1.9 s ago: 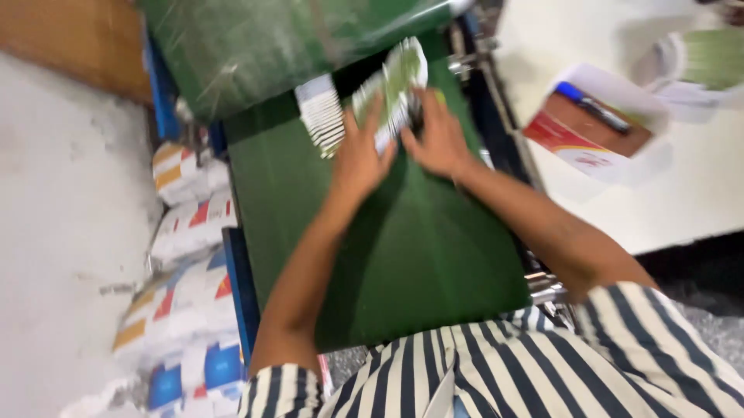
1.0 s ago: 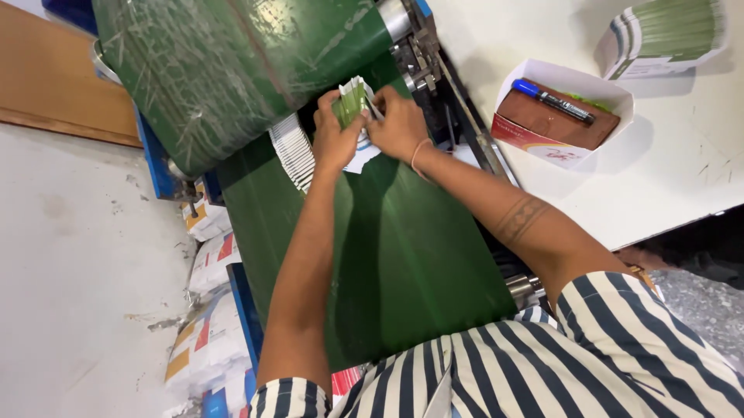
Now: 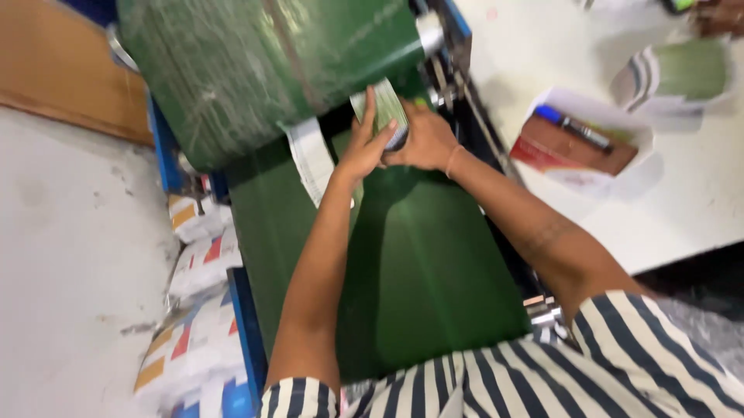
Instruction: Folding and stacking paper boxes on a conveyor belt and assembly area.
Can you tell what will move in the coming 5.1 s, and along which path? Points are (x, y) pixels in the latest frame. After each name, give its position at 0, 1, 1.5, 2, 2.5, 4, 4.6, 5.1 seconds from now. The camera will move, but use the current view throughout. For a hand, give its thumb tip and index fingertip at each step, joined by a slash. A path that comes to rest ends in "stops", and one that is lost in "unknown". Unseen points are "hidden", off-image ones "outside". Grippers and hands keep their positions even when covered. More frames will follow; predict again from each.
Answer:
stack of flat green-and-white cartons: (381, 114) (734, 169) (688, 154) (705, 161) (673, 67) stops
stack of flat green-and-white cartons: (312, 160) (312, 160) (312, 160) (312, 160) (294, 191) (305, 183) stops
left hand: (390, 117)/(363, 83) (421, 218)/(417, 202) (427, 232)/(427, 217) (417, 230)/(416, 217) (340, 234)/(275, 217) (311, 197)/(289, 190) (312, 202)/(291, 193) (316, 205)/(293, 197)
right hand: (383, 161)/(392, 94) (668, 200)/(699, 192) (635, 160)/(721, 144) (658, 183)/(680, 175) (379, 281)/(372, 257) (324, 196)/(334, 171) (321, 200)/(328, 179) (326, 203)/(333, 184)

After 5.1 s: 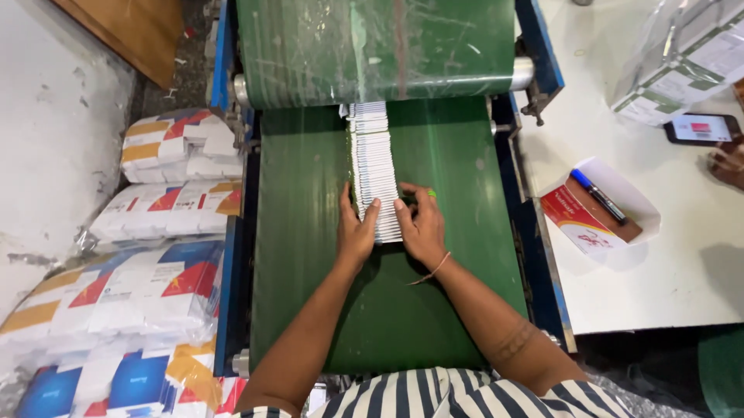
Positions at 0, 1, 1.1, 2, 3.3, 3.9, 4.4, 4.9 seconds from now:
stack of flat green-and-white cartons: (374, 180) (378, 195) (403, 224) (471, 136) (487, 128) (614, 232) (736, 283) outside
left hand: (375, 200)/(347, 183) (371, 211)/(355, 187) (388, 244)/(370, 209) (477, 130)/(452, 104) (469, 128)/(471, 102) (468, 182)/(470, 166) (488, 206)/(491, 196) (466, 225)/(471, 213)
right hand: (397, 201)/(405, 186) (383, 197)/(387, 164) (409, 233)/(419, 205) (483, 140)/(486, 124) (460, 144)/(500, 120) (581, 234)/(595, 210) (700, 273)/outside (685, 266)/outside

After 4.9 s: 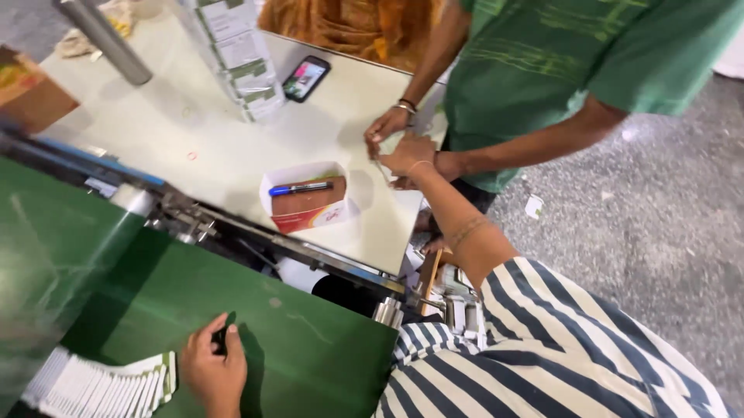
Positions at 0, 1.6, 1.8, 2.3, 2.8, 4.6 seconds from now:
stack of flat green-and-white cartons: (407, 151) hidden hidden hidden (386, 154) hidden
stack of flat green-and-white cartons: (102, 385) (102, 385) (102, 385) (98, 373) (118, 365) (146, 354)
left hand: (232, 326)/(225, 314) (243, 332)/(234, 323) (239, 338)/(232, 330) outside (165, 413)/outside (202, 414)/(187, 403)

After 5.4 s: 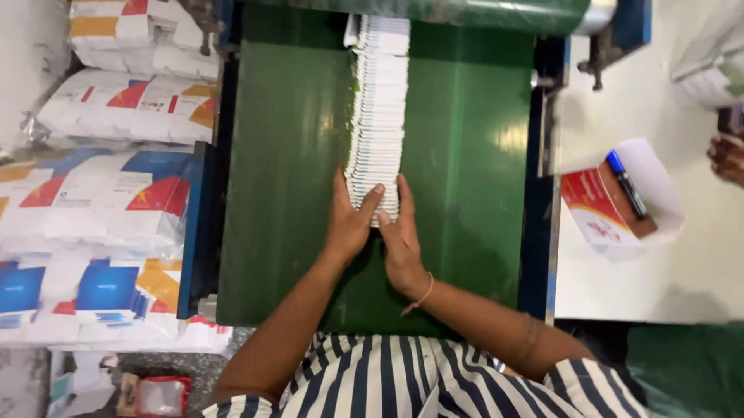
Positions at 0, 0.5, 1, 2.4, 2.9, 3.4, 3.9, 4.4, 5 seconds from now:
stack of flat green-and-white cartons: (377, 134) (351, 122) (397, 206) (530, 83) (530, 93) (515, 106) (530, 107) (525, 117) (520, 129)
left hand: (378, 186)/(348, 157) (342, 130)/(316, 119) (376, 235)/(356, 179) (519, 84)/(503, 32) (510, 77)/(523, 37) (508, 86)/(517, 50) (507, 95)/(519, 59) (512, 108)/(529, 68) (504, 120)/(519, 79)
right hand: (383, 218)/(395, 178) (353, 105)/(363, 57) (388, 230)/(407, 199) (528, 104)/(553, 91) (495, 136)/(552, 88) (524, 89)/(538, 35) (544, 97)/(564, 63) (533, 98)/(539, 75) (526, 108)/(543, 80)

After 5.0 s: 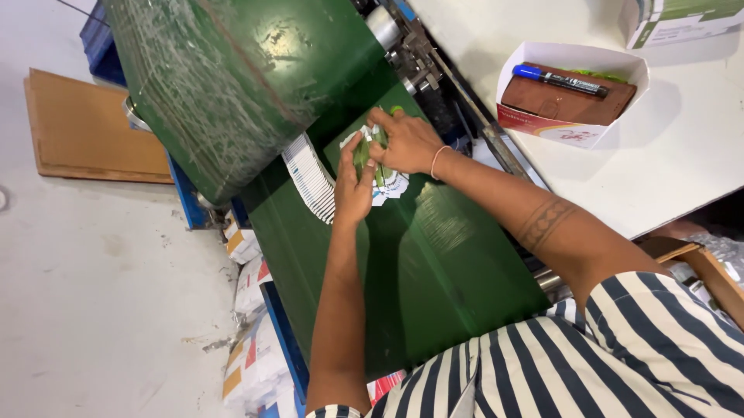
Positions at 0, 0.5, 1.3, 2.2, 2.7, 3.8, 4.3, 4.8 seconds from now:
stack of flat green-and-white cartons: (375, 163) (371, 168) (375, 170) (379, 176) (351, 163) (333, 102) (332, 92) (546, 130)
stack of flat green-and-white cartons: (308, 178) (308, 178) (308, 178) (308, 178) (308, 178) (308, 178) (308, 178) (309, 214)
left hand: (371, 162)/(358, 133) (373, 167)/(354, 138) (377, 171)/(361, 145) (389, 176)/(379, 144) (377, 159)/(361, 128) (354, 108)/(325, 81) (342, 89)/(336, 78) (355, 270)/(323, 254)
right hand: (373, 146)/(372, 121) (379, 145)/(375, 131) (386, 151)/(383, 142) (387, 154)/(386, 142) (391, 237)/(379, 136) (357, 158)/(332, 79) (349, 114)/(366, 75) (536, 154)/(581, 89)

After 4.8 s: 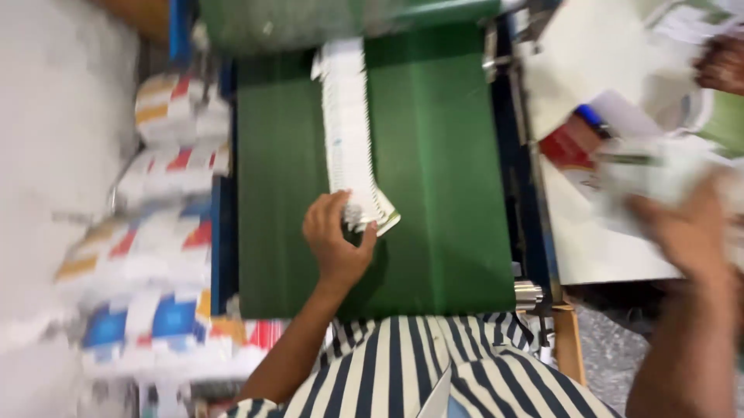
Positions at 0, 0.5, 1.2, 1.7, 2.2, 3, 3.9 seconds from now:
stack of flat green-and-white cartons: (657, 180) (686, 205) (706, 183) (665, 216) (665, 216) hidden hidden
stack of flat green-and-white cartons: (350, 139) (330, 145) (339, 148) (315, 167) (322, 208) (456, 72) (474, 61)
left hand: (379, 224)/(357, 194) (375, 216)/(300, 188) (365, 234)/(302, 192) (347, 207)/(307, 190) (347, 224)/(322, 189) (443, 57)/(428, 21) (459, 70)/(449, 18)
right hand: (601, 191)/(671, 153) (685, 199)/(675, 197) (691, 189)/(708, 182) (335, 143)/(326, 107) (349, 213)/(345, 176) (455, 85)/(457, 63) (460, 108)/(477, 58)

